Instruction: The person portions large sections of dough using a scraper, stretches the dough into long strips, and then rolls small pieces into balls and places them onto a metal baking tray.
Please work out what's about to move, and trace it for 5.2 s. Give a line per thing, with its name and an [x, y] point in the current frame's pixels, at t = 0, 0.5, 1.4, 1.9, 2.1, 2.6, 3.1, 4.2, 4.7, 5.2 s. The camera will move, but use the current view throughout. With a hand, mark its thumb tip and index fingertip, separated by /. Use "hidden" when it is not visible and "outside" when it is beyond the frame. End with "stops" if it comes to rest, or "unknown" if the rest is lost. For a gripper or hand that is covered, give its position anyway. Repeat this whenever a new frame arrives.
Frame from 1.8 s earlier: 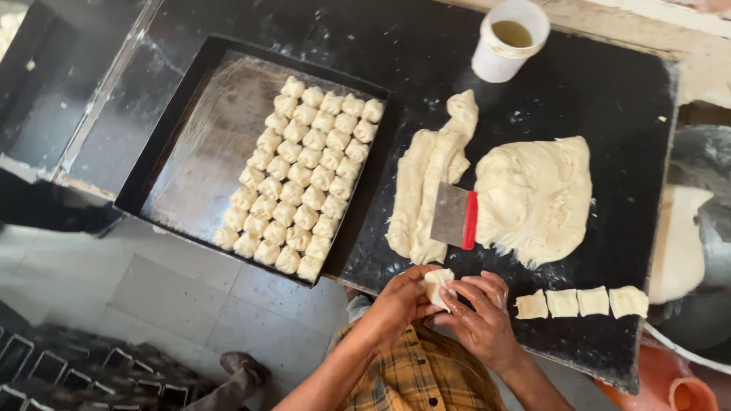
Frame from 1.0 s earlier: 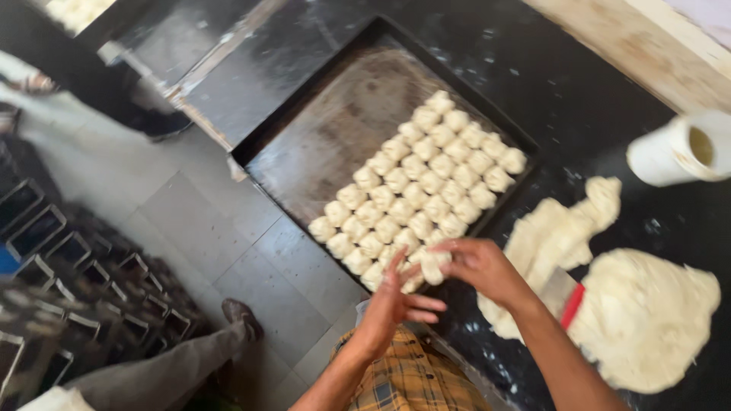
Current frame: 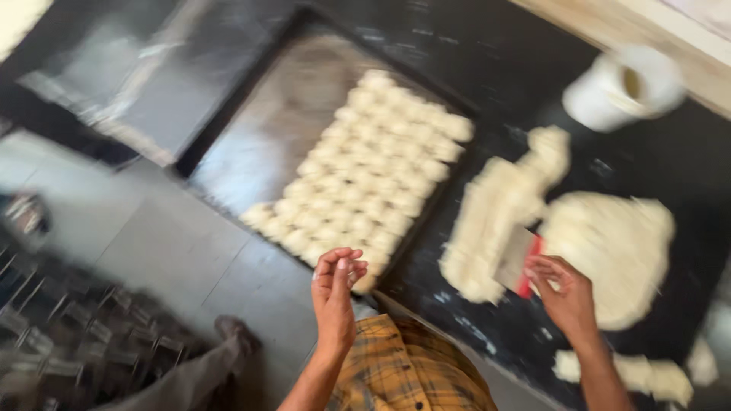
small dough piece: [568, 366] [557, 378] [496, 345] [515, 334] [510, 344] [528, 355] [536, 367] [475, 295] [299, 212] [300, 197]
small dough piece: [655, 401] [655, 401] [655, 401] [655, 401] [655, 401] [655, 401] [655, 401] [655, 401] [663, 405] [670, 408]
left hand: [343, 262]/[349, 255] [559, 371]/[562, 369] [520, 350]/[523, 337] [525, 340]/[533, 324] [529, 352]/[539, 320] [540, 353]/[552, 352] [571, 397]/[573, 371] [459, 291]/[459, 262] [299, 279]/[303, 267] [379, 258]/[387, 256]
right hand: [523, 273]/[524, 259] [586, 405]/[601, 398] [582, 347]/[580, 337] [542, 353]/[544, 341] [545, 355]/[549, 334] [541, 377]/[558, 371] [565, 376]/[564, 359] [483, 303]/[468, 280] [296, 213]/[288, 200] [559, 270]/[561, 252]

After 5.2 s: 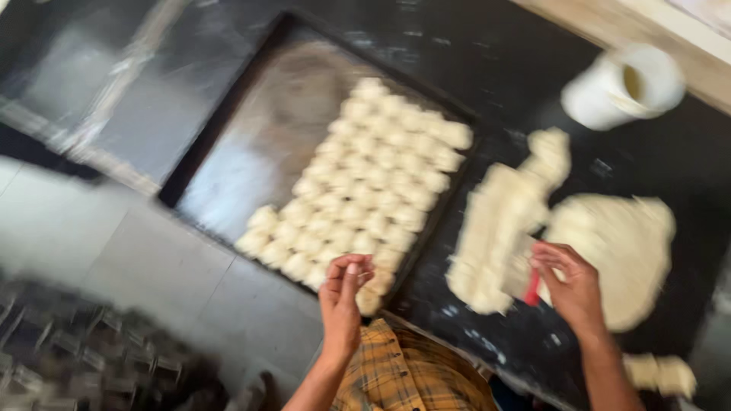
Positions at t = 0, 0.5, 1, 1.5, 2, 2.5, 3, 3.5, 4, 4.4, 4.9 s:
small dough piece: [642, 390] [647, 393] [604, 389] [577, 362] [526, 316] [531, 311] [541, 318] [544, 333] [560, 369] [529, 349] [501, 301]
left hand: [354, 263]/[362, 260] [543, 338]/[547, 341] [574, 382]/[572, 371] [546, 357]/[546, 344] [507, 316]/[506, 303] [517, 314]/[518, 301] [525, 325]/[527, 311] [519, 325]/[530, 313] [548, 367]/[555, 353] [520, 354]/[522, 333] [495, 308]/[494, 288]
right hand: [533, 261]/[535, 244] [615, 399]/[630, 394] [585, 400]/[599, 382] [632, 364]/[638, 358] [596, 319]/[598, 315] [576, 359]/[569, 339] [549, 321]/[544, 309] [528, 352]/[537, 332] [563, 373]/[539, 339] [569, 315]/[572, 308] [542, 309]/[542, 305]

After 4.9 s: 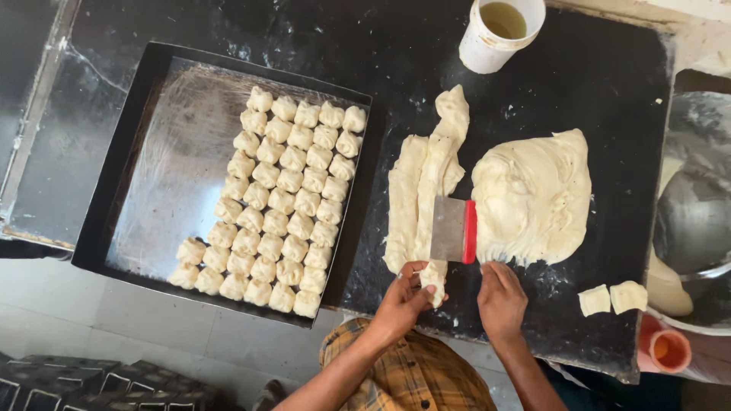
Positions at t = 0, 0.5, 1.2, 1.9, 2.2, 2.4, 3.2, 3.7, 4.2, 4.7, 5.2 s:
small dough piece: [433, 281] [474, 299] [480, 318] [420, 289] [320, 243] [218, 222] stops
small dough piece: [594, 300] [594, 300] [594, 300] [594, 300] [594, 300] [594, 300] [594, 300] [594, 314] [476, 311] [455, 301] [463, 289]
left hand: [433, 288]/[432, 267] [468, 304]/[476, 277] [473, 320]/[481, 301] [425, 293]/[428, 268] [283, 274]/[295, 250] [217, 306]/[220, 288] [382, 266]/[393, 266] [524, 329]/[528, 324] [471, 300]/[480, 300] [459, 303]/[456, 291] [460, 293]/[462, 278]
right hand: [486, 273]/[486, 268] [486, 306]/[484, 296] [480, 343]/[475, 325] [465, 299]/[432, 254] [328, 245]/[318, 230] [226, 228]/[214, 210] [588, 265]/[590, 253] [597, 327]/[609, 316] [569, 277]/[576, 267] [541, 267]/[542, 257] [489, 303]/[492, 281]

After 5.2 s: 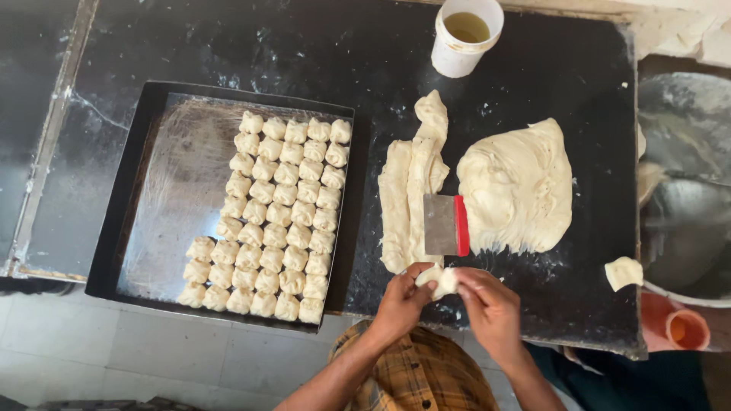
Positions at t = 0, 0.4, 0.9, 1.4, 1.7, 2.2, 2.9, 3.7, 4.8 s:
small dough piece: [435, 281] [454, 302] [501, 320] [503, 324] [488, 316] [432, 293] [202, 219] [213, 214] [213, 214]
small dough piece: [624, 273] [624, 273] [624, 273] [624, 273] [624, 273] [624, 273] [624, 273] [624, 273] [472, 295]
left hand: [434, 286]/[436, 272] [449, 307]/[449, 279] [471, 314]/[487, 301] [501, 333]/[492, 310] [475, 310]/[481, 292] [431, 291]/[437, 274] [232, 311]/[232, 296] [382, 259]/[390, 253] [479, 294]/[475, 284]
right hand: [461, 291]/[461, 269] [465, 294]/[460, 276] [488, 334]/[487, 324] [499, 311]/[496, 300] [489, 332]/[484, 314] [449, 288]/[423, 257] [215, 219]/[200, 211] [652, 253]/[663, 247] [522, 225]/[523, 221]

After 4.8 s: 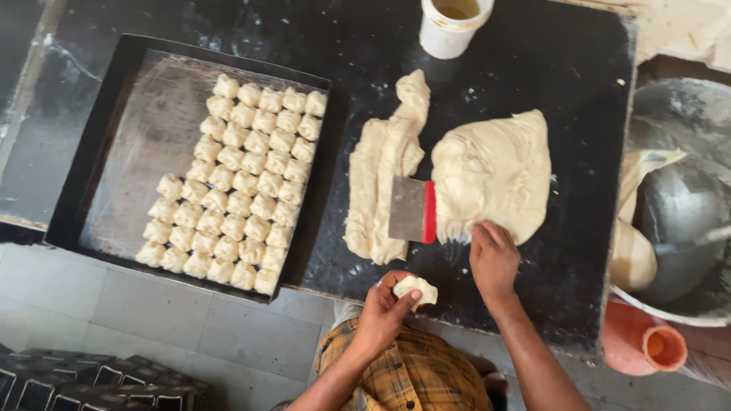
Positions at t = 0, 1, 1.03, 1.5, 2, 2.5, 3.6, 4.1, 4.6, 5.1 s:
small dough piece: [416, 291] [384, 276] [384, 277] [412, 307] [437, 310] [430, 306] [171, 167] [157, 164] stops
red-handled dough scraper: [412, 210] [412, 210] [412, 210] [412, 210] [412, 210] [412, 210] [412, 210] [412, 210] [418, 207] [502, 151]
left hand: [418, 290]/[417, 280] [382, 279]/[384, 250] [383, 281]/[385, 252] [406, 307]/[422, 294] [431, 327]/[437, 294] [425, 300]/[437, 283] [212, 266]/[219, 254] [261, 232]/[272, 226] [400, 275]/[403, 274] [375, 276]/[374, 278]
right hand: [473, 229]/[474, 224] [395, 273]/[396, 255] [393, 274]/[392, 258] [411, 313]/[426, 287] [444, 311]/[443, 295] [427, 322]/[435, 293] [189, 178]/[178, 163] [409, 138]/[416, 123] [413, 223]/[429, 184] [525, 157]/[535, 156]

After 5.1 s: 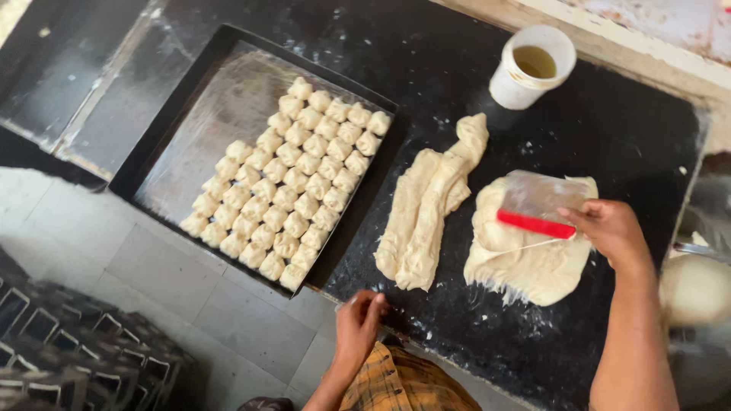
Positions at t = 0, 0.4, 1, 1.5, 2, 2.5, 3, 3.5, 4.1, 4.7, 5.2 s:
red-handled dough scraper: [540, 205] [555, 215] stops
metal baking tray: [256, 158] [254, 176] [237, 138] [226, 129] stops
long dough strip: [431, 223] [431, 223] [450, 259] [364, 281] [314, 309] [295, 313] [404, 345] [433, 344] [413, 312] [442, 323] [466, 337]
left hand: [384, 293]/[382, 295] [339, 243]/[329, 209] [318, 221]/[319, 192] [343, 251]/[386, 263] [276, 271]/[323, 291] [253, 275]/[298, 297] [318, 249]/[354, 288] [320, 273]/[342, 273] [426, 387]/[461, 356] [493, 410]/[526, 382] [508, 402]/[541, 374]
right hand: [562, 217]/[573, 219] [474, 199]/[488, 182] [460, 212]/[470, 206] [281, 365]/[290, 319] [377, 317]/[381, 303] [355, 314]/[377, 314] [476, 388]/[506, 385] [513, 397]/[541, 396] [475, 361]/[491, 339] [548, 381]/[548, 364] [606, 399]/[597, 378]

